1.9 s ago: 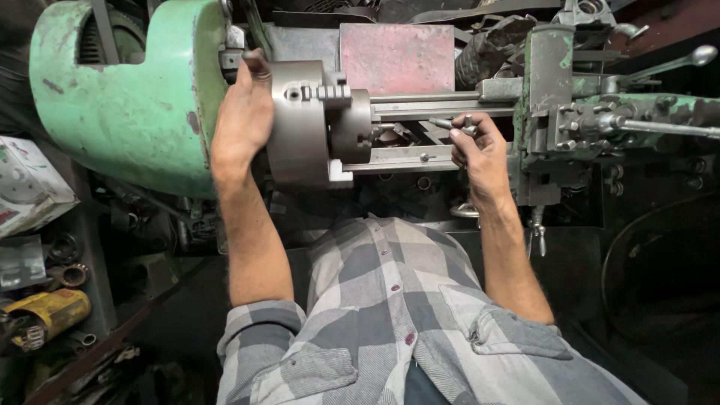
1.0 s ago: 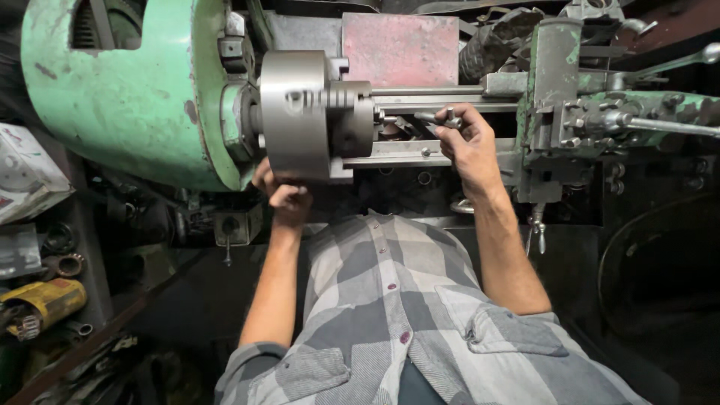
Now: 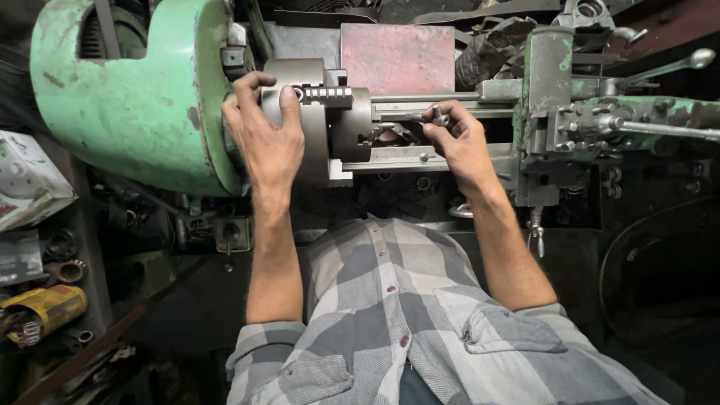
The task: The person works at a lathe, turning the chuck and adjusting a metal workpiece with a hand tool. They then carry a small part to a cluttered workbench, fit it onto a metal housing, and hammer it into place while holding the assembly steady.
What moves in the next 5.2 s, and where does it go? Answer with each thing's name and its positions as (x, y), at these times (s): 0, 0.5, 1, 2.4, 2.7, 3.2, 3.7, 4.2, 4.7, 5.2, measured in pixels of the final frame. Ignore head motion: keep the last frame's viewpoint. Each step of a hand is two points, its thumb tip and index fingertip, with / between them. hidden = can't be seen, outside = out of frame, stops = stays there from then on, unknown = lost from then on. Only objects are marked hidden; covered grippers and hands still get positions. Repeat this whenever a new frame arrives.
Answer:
steel chuck key: (432, 118) (428, 120) (431, 94) (440, 108) (436, 112) (419, 121) (408, 91) (356, 172) (368, 189) (363, 188)
left hand: (290, 94)/(269, 78) (303, 185)/(291, 194) (293, 190)/(274, 178) (274, 190)/(268, 187) (267, 175)/(259, 163) (281, 152)/(266, 132) (293, 141)/(277, 125) (337, 185)/(343, 176) (333, 197)/(346, 190) (338, 197)/(351, 180)
right hand: (425, 128)/(426, 118) (420, 131)/(420, 121) (421, 103)/(419, 91) (434, 117)/(433, 107) (428, 123)/(428, 112) (417, 136)/(413, 120) (371, 144)/(345, 132) (378, 183)/(374, 159) (429, 116)/(479, 52) (426, 136)/(424, 126)

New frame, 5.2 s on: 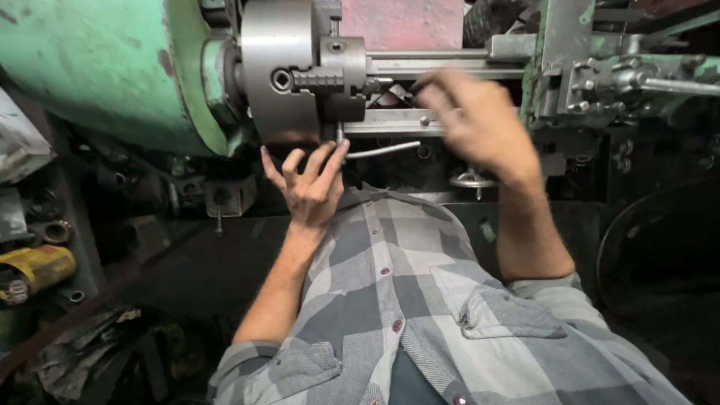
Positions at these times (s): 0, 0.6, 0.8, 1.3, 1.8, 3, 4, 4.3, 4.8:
steel lathe chuck: (283, 73) (284, 108) stops
steel chuck key: (358, 152) (349, 197) (336, 195) (328, 196) stops
grey emery cloth strip: hidden hidden hidden hidden hidden (421, 210) (392, 158) (400, 129) (392, 117)
left hand: (333, 162)/(345, 144) (342, 201)/(345, 186) (336, 197)/(333, 184) (343, 205)/(332, 192) (301, 230)/(294, 220) (404, 216)/(405, 208) (260, 181)/(207, 158) (250, 175)/(198, 165) (253, 177)/(208, 172)
right hand: (426, 96)/(425, 85) (386, 184)/(394, 176) (382, 167)/(395, 163) (350, 156)/(358, 147) (280, 177)/(290, 172) (428, 207)/(435, 213) (409, 152)/(409, 131) (413, 111)/(410, 93) (391, 90)/(391, 76)

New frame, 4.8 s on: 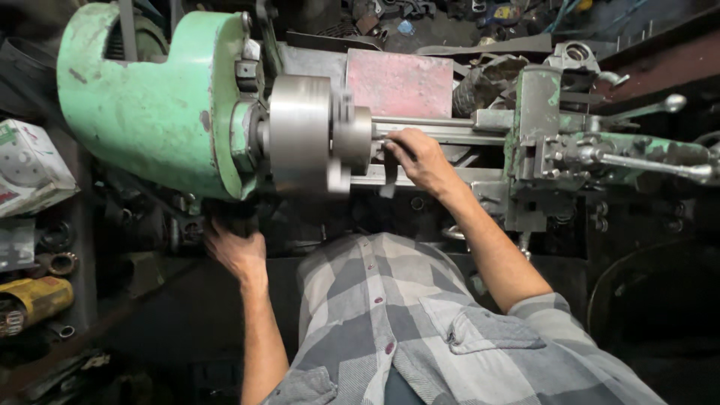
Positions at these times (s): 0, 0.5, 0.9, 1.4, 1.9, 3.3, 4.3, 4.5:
grey emery cloth strip: (389, 171) (386, 170) (388, 170) (388, 168) (389, 167) (386, 168) (387, 159) (411, 176)
left hand: (254, 219)/(211, 212) (254, 221)/(213, 217) (252, 220)/(213, 218) (253, 217)/(210, 215) (253, 217)/(206, 215) (251, 212)/(200, 218) (235, 219)/(196, 223) (235, 217)/(200, 220)
right hand: (390, 147)/(390, 136) (390, 150)/(389, 138) (391, 151)/(389, 137) (391, 150)/(389, 136) (391, 149)/(389, 137) (388, 149)/(386, 136) (390, 144)/(389, 135) (406, 161)/(404, 149)

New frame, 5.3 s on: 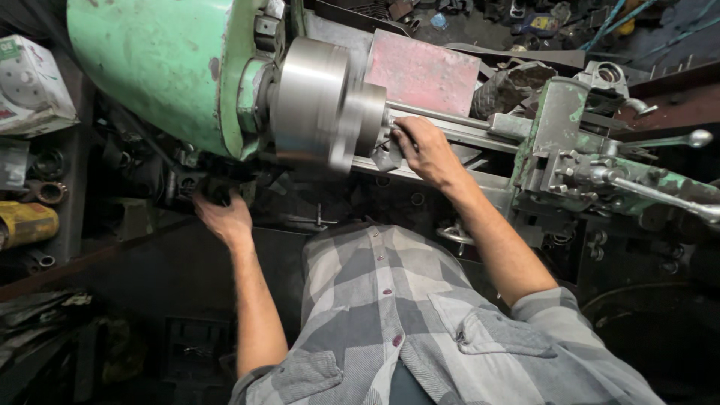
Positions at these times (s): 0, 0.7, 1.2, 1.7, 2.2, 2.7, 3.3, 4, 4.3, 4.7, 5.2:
grey emery cloth strip: (388, 154) (388, 151) (391, 149) (387, 143) (381, 207) (381, 188) (398, 144) (392, 188) (347, 197) hidden hidden
left hand: (232, 187)/(198, 182) (230, 183)/(194, 182) (230, 180)/(190, 178) (231, 178)/(195, 173) (258, 180)/(206, 166) (255, 189)/(211, 170) (256, 183)/(211, 166) (253, 181)/(197, 172) (252, 192)/(206, 171) (255, 183)/(206, 169) (258, 185)/(206, 169)
right hand: (397, 135)/(398, 122) (397, 135)/(399, 121) (398, 133)/(400, 121) (394, 127)/(396, 115) (377, 194)/(384, 189) (395, 171)/(397, 162) (406, 126)/(406, 114) (392, 179)/(397, 175) (338, 179)/(334, 181) (328, 212)/(324, 199) (292, 191)/(288, 183)

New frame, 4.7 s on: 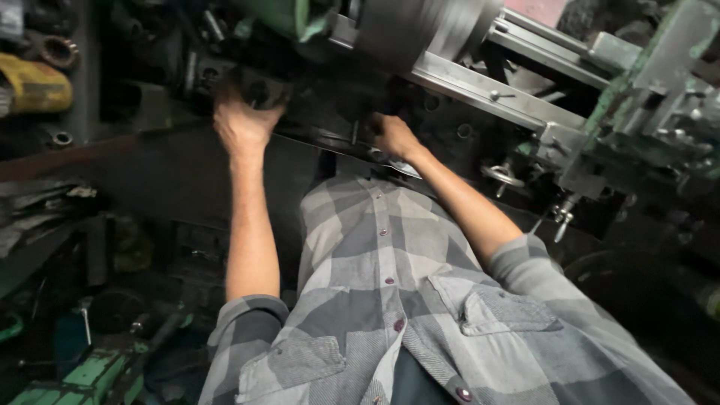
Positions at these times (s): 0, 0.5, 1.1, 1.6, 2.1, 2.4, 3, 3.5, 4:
greenish sandpaper strip: hidden hidden (440, 139) (471, 99) (493, 53) (480, 59) (473, 67) (472, 67) (464, 65)
left hand: (292, 85)/(236, 58) (295, 88)/(237, 58) (279, 96)/(234, 56) (272, 100)/(231, 56) (275, 92)/(240, 63) (277, 87)/(241, 67) (278, 92)/(237, 77) (279, 92)/(235, 78) (270, 99)/(231, 83)
right hand: (364, 133)/(360, 117) (326, 103)/(322, 92) (430, 148)/(439, 135) (475, 84)/(479, 69) (490, 49)/(497, 28) (484, 45)/(489, 28) (475, 54)/(479, 38) (475, 56)/(476, 39) (468, 56)/(472, 38)

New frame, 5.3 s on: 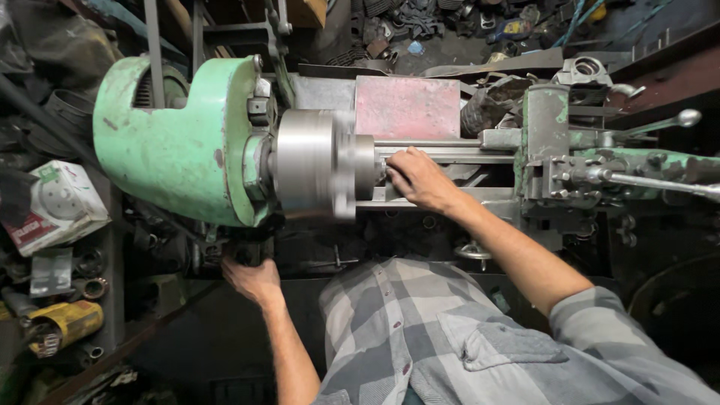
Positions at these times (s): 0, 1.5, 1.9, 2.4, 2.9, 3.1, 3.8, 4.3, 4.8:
steel chuck key: (338, 260) (338, 260) (338, 260) (338, 260) (338, 260) (338, 260) (333, 259) (330, 258) (379, 228)
greenish sandpaper strip: (390, 180) (403, 180) (396, 183) (393, 173) (403, 165) (411, 175) (337, 252) hidden hidden
left hand: (261, 250)/(228, 249) (262, 246)/(230, 246) (259, 255)/(230, 249) (261, 243)/(223, 243) (271, 233)/(229, 234) (272, 233)/(231, 228) (211, 240)/(201, 231) (216, 239)/(210, 229) (247, 264)/(252, 257)
right hand: (393, 175)/(391, 165) (405, 172)/(405, 166) (394, 173)/(391, 163) (391, 168)/(388, 159) (400, 157)/(398, 151) (405, 168)/(405, 163) (321, 260)/(314, 247) (332, 268)/(322, 251) (381, 239)/(380, 229)

